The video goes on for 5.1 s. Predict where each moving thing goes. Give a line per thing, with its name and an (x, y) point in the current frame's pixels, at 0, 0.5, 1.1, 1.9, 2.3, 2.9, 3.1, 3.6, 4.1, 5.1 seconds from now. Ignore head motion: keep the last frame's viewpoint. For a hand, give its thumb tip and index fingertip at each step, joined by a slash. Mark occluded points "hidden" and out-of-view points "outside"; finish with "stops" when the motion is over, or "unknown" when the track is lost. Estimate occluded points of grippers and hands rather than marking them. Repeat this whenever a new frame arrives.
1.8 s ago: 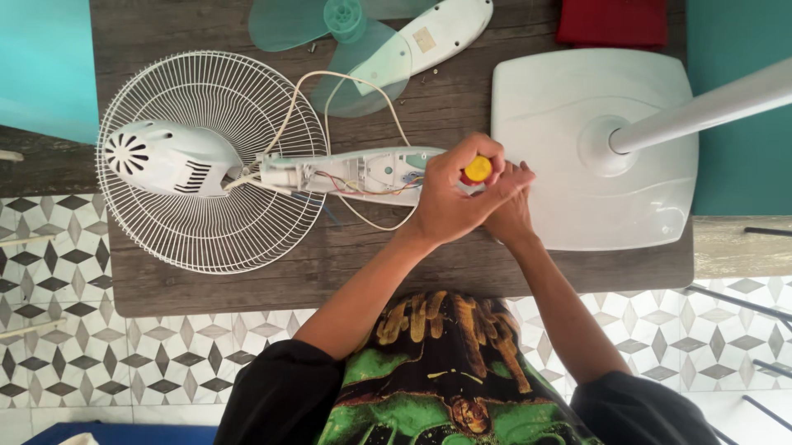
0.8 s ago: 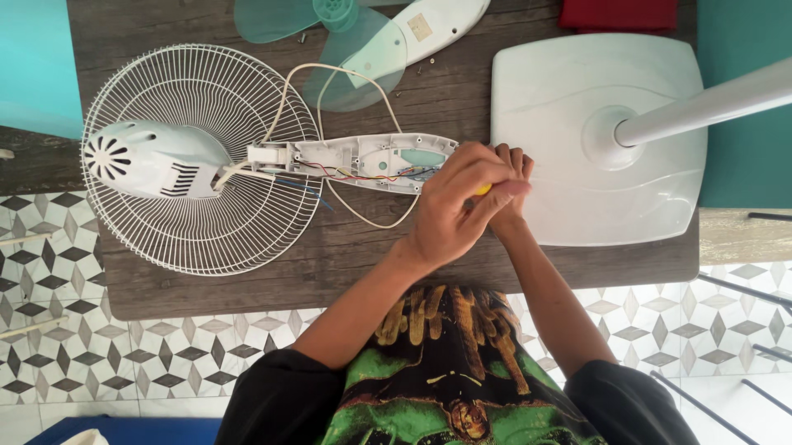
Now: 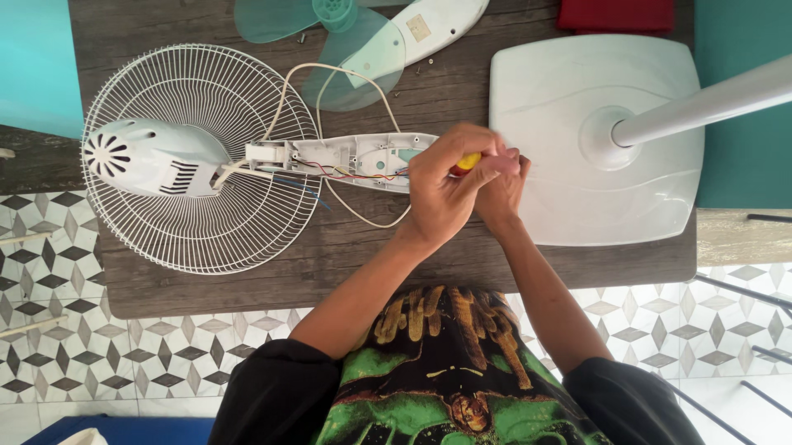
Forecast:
red screwdriver with yellow cap: (465, 163) (475, 185) (469, 171) (474, 164) (460, 178) (486, 202) (486, 232) (445, 151) (444, 167) (481, 185)
left hand: (513, 167)/(504, 155) (520, 211)/(483, 210) (503, 148)/(491, 188) (501, 160)/(500, 178) (458, 193)/(451, 203) (514, 197)/(507, 214) (518, 253)/(482, 256) (487, 161)/(459, 143) (478, 155)/(455, 188) (520, 210)/(479, 217)

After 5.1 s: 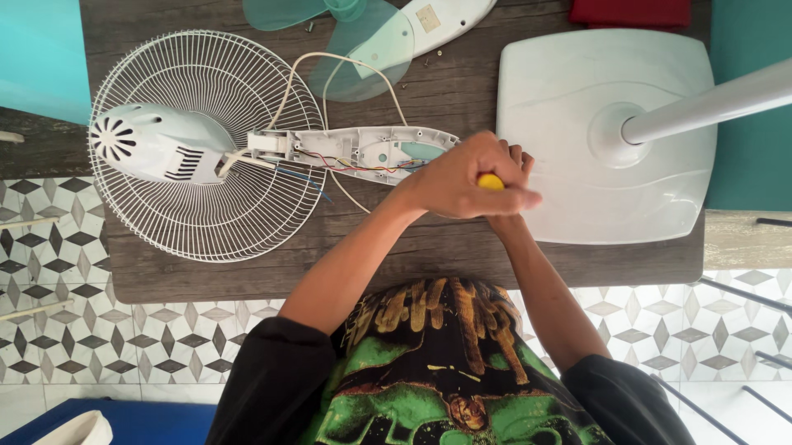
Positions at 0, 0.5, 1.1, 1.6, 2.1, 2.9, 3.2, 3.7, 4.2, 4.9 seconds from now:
red screwdriver with yellow cap: (489, 182) (464, 148) (459, 181) (426, 170) (450, 152) (465, 172) (471, 179) (473, 186) (445, 162) (408, 154)
white fan head with wire guard and neck housing: (251, 145) (249, 146) (250, 147) (248, 146) (248, 147) (248, 146) (251, 152) (264, 157) (257, 153) (258, 156)
left hand: (527, 208)/(486, 214) (486, 143)/(492, 160) (483, 200)/(481, 185) (458, 146)/(452, 192) (483, 162)/(481, 168) (458, 176)/(436, 186) (510, 190)/(505, 183) (497, 177)/(500, 189) (464, 160)/(465, 160) (435, 155)/(419, 179)
right hand: (469, 169)/(481, 158) (466, 166)/(477, 155) (461, 171)/(477, 155) (470, 171)/(479, 157) (470, 165)/(480, 157) (463, 181)/(479, 166) (462, 174)/(473, 163) (476, 174)/(484, 169) (475, 173)/(483, 159) (480, 183)/(479, 155)

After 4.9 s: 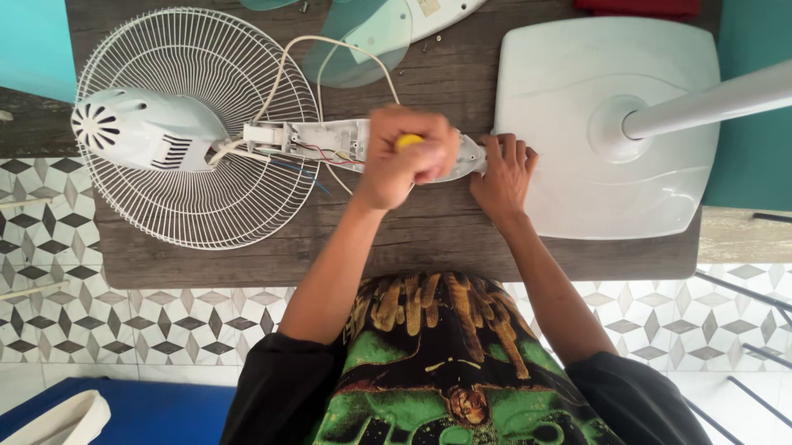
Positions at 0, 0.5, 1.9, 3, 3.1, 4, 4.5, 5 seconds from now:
red screwdriver with yellow cap: (408, 143) (381, 150) (542, 143) (552, 119) (545, 118) (545, 114) (544, 115) (459, 68)
white fan head with wire guard and neck housing: (247, 136) (248, 140) (250, 145) (257, 160) stops
white oval cover panel with label: (418, 15) (418, 15) (418, 15) (418, 15) (418, 15) (435, 22) (441, 23) (453, 24)
left hand: (437, 145)/(419, 170) (340, 143)/(355, 169) (410, 170)/(417, 155) (454, 87)/(445, 53) (455, 88)/(441, 45) (442, 83)/(425, 35) (441, 76)/(425, 33) (313, 39)/(316, 28)
right hand: (480, 170)/(480, 140) (473, 177)/(487, 137) (513, 140)/(488, 149) (540, 104)/(527, 101) (539, 103)/(522, 102) (538, 98)/(517, 100) (537, 102)/(517, 103) (439, 63)/(442, 53)

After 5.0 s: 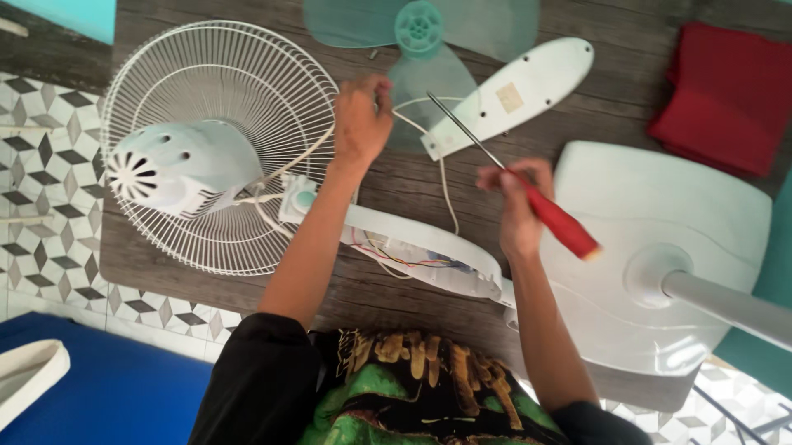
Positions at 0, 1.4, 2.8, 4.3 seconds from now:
red screwdriver with yellow cap: (526, 188) (559, 233) (568, 356) (581, 354)
white fan head with wire guard and neck housing: (282, 192) (282, 192) (282, 192) (307, 183)
left hand: (382, 96)/(388, 85) (432, 200)/(424, 165) (444, 303)/(447, 287) (444, 312)/(449, 285)
right hand: (507, 176)/(512, 167) (587, 235)/(560, 230) (588, 354)/(565, 356) (604, 353)/(582, 356)

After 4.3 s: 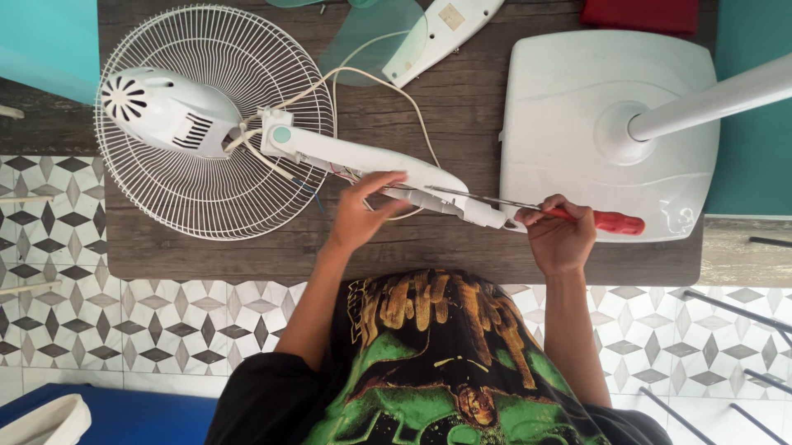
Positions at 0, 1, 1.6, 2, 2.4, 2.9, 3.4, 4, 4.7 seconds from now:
red screwdriver with yellow cap: (549, 211) (584, 203) (573, 188) (572, 172) (547, 156) (522, 148) (496, 122) (472, 120) (471, 119)
white fan head with wire guard and neck housing: (262, 133) (269, 137) (274, 146) stops
left hand: (407, 204)/(403, 173) (396, 102)/(397, 96) (416, 136)/(407, 97) (411, 131)/(403, 99) (412, 130)/(402, 100) (418, 140)/(402, 99) (420, 146)/(402, 100) stops
right hand: (572, 204)/(549, 209) (603, 198)/(576, 202) (561, 187)/(557, 179) (537, 165)/(535, 161) (496, 150)/(499, 146) (478, 147)/(479, 143) (453, 134)/(461, 128) (436, 136)/(441, 129) (446, 148)/(450, 130)

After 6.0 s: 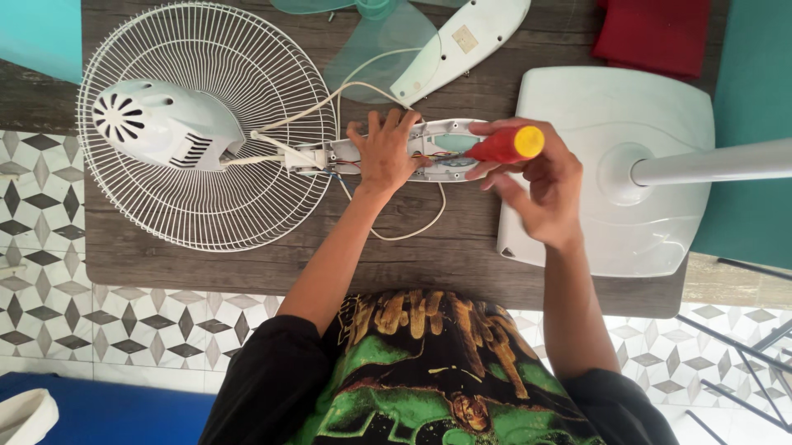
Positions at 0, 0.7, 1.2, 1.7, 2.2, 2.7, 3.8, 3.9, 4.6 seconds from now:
red screwdriver with yellow cap: (493, 148) (503, 150) (501, 152) (500, 161) (497, 162) (494, 158) (499, 175) (499, 178) (498, 186)
right hand: (490, 174)/(503, 134) (481, 176)/(510, 123) (498, 174)/(508, 136) (479, 173)/(509, 136) (473, 171)/(514, 147) (475, 169)/(513, 140) (479, 171)/(530, 136) (493, 200)/(508, 150) (482, 199)/(504, 168)

